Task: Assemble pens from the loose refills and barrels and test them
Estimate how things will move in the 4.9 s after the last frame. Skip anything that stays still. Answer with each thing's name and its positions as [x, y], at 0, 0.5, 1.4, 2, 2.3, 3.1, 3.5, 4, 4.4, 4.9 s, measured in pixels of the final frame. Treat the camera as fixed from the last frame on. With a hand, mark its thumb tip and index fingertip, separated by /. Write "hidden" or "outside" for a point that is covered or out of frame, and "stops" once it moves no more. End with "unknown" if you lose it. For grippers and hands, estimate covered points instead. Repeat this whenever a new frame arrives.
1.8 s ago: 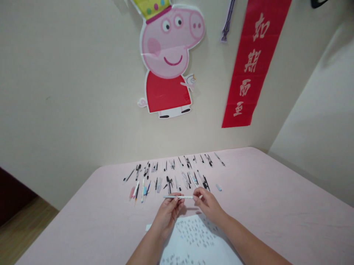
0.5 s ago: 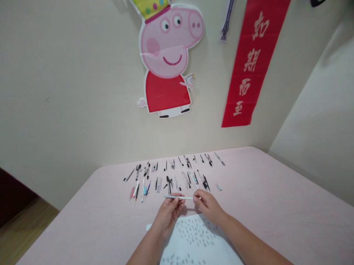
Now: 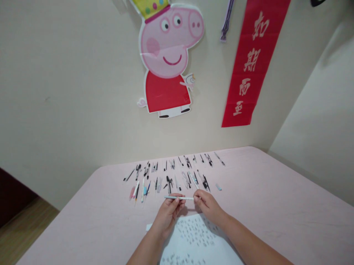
white pen: [181, 198] [182, 199] [216, 206] [215, 211] [214, 211] [222, 223] [224, 196] [220, 189] [204, 204] [199, 214]
light blue pen cap: [218, 187] [218, 187] [218, 187] [218, 187] [218, 187] [218, 187] [218, 187] [218, 184] [197, 188] [184, 199]
left hand: [181, 198]/[181, 197] [183, 199]/[183, 198] [192, 214]/[196, 214] [188, 225]/[202, 228] [188, 224]/[201, 227] [188, 224]/[200, 227] [187, 224]/[200, 226] [185, 220]/[197, 220] [189, 206]/[189, 199] [183, 201]/[185, 198]
right hand: [194, 197]/[196, 204] [192, 203]/[190, 198] [204, 210]/[204, 216] [206, 221]/[204, 222] [207, 221]/[205, 223] [207, 209]/[202, 206] [219, 188]/[219, 182] [218, 185]/[218, 180] [197, 195]/[196, 187] [190, 202]/[187, 195]

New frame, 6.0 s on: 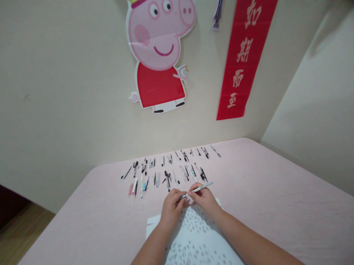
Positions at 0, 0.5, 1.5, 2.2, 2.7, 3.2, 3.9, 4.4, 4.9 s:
white pen: [200, 188] [198, 188] [192, 188] [190, 186] [219, 161] [216, 156] [211, 152] stops
left hand: [184, 199]/[189, 194] [185, 200]/[190, 197] [185, 198]/[184, 190] [180, 192]/[179, 188] [183, 193]/[180, 189] [185, 198]/[186, 196] stops
right hand: [188, 193]/[191, 194] [187, 192]/[192, 195] [194, 184]/[193, 184] [202, 176]/[201, 178] [224, 166]/[223, 163] [220, 163]/[218, 159] [217, 159]/[215, 157] [217, 159]/[216, 157] [218, 167]/[217, 161]

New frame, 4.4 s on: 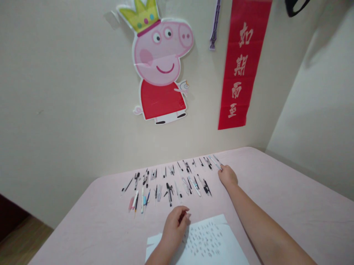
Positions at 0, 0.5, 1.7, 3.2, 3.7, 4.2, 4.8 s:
clear pen barrel with black grip: [207, 187] [207, 187] [207, 188] [175, 210] [174, 209] [172, 208] [169, 207]
left hand: [187, 215]/[189, 212] [188, 216]/[190, 214] [189, 217]/[192, 217] [185, 211]/[184, 210] [184, 210]/[182, 208] [182, 208]/[181, 208] [178, 205]/[177, 207]
right hand: [221, 171]/[220, 167] [223, 179]/[221, 173] [207, 193]/[209, 195] [199, 200]/[199, 202] [211, 193]/[213, 193] [213, 193]/[214, 193] [213, 189]/[212, 191]

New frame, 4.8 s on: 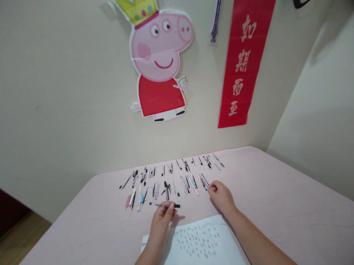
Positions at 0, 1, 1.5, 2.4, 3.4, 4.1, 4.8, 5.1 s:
clear pen barrel with black grip: [165, 205] [152, 204] stops
black ink refill: [206, 182] [186, 201] [187, 202] stops
left hand: [174, 203]/[173, 205] [159, 201]/[159, 202] stops
right hand: [211, 188]/[210, 190] [198, 204]/[196, 207] [198, 206]/[196, 207] stops

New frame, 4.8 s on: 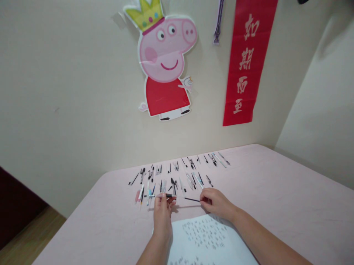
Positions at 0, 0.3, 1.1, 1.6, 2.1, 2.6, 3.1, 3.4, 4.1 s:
clear pen barrel with black grip: [159, 196] [159, 196] [159, 195] [170, 195] [176, 198] stops
left hand: [165, 192]/[166, 196] [166, 192]/[167, 196] [166, 192]/[167, 196] [176, 193]/[176, 195] [182, 196]/[182, 199] stops
right hand: [205, 203]/[202, 204] [205, 202]/[203, 204] [204, 202]/[202, 204] [199, 199]/[201, 202] [193, 202]/[196, 207] [192, 207]/[195, 211] [193, 207]/[195, 211] [200, 191]/[199, 195] [214, 185]/[211, 181]

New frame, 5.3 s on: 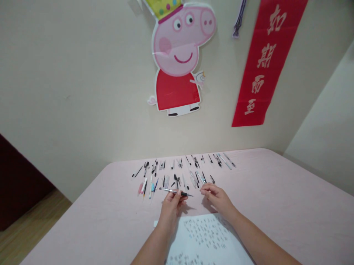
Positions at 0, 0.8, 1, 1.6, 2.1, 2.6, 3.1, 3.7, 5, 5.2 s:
clear pen barrel with black grip: [174, 191] [175, 192] [176, 192] [180, 195] [182, 195] [182, 195] [182, 195] [182, 196] [223, 199] [222, 226]
small pen tip cone: [202, 190] [195, 196] [195, 197] [194, 198] [195, 198] [195, 198] [196, 199] hidden hidden hidden
left hand: [183, 190]/[181, 193] [183, 191]/[182, 193] [184, 191]/[183, 193] [187, 193]/[185, 195] [188, 194]/[187, 195] [188, 195]/[188, 196] [188, 194]/[187, 196] [188, 195]/[188, 197] [192, 210]/[199, 207] [191, 218]/[202, 217]
right hand: [202, 190]/[201, 193] [195, 197]/[196, 198] [194, 199]/[196, 198] [193, 200]/[195, 201] [195, 196]/[199, 206] [195, 198]/[197, 206] [195, 198]/[197, 204] [195, 200]/[196, 205] [207, 210]/[210, 212] [207, 239]/[207, 240]

